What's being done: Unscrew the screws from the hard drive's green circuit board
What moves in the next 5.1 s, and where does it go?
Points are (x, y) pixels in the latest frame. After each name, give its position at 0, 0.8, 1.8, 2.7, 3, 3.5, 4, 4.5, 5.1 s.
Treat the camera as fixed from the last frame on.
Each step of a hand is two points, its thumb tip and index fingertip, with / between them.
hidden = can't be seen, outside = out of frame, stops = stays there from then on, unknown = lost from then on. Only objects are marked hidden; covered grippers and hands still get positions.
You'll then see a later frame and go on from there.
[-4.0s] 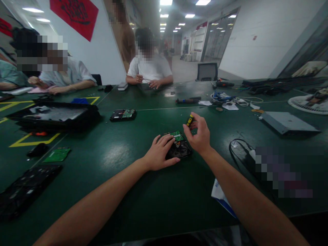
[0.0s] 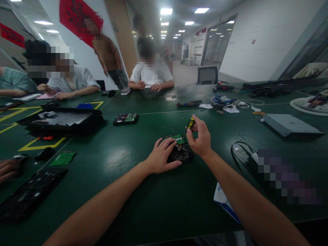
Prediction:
left hand: (180, 164)/(179, 142) (189, 164)/(180, 143) (187, 161)/(180, 143) stops

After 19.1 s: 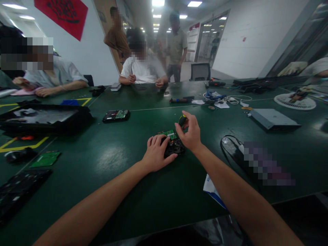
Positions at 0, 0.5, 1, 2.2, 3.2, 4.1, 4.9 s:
yellow and black screwdriver: (182, 122) (180, 120) (180, 120) (196, 125) (190, 129) (188, 129) (188, 123)
hard drive with green circuit board: (171, 143) (171, 142) (171, 143) (170, 141) (159, 144) (159, 137) (160, 137)
left hand: (176, 155)/(171, 138) (176, 155)/(172, 138) (176, 155)/(171, 137) (190, 149)/(172, 138) (154, 158)/(160, 142) (160, 146)/(161, 137) (160, 146)/(161, 136)
right hand: (178, 124)/(183, 110) (178, 124)/(182, 110) (178, 124)/(182, 110) (193, 120)/(194, 117) (187, 129)/(187, 130) (186, 126)/(186, 127) (186, 119)/(185, 121)

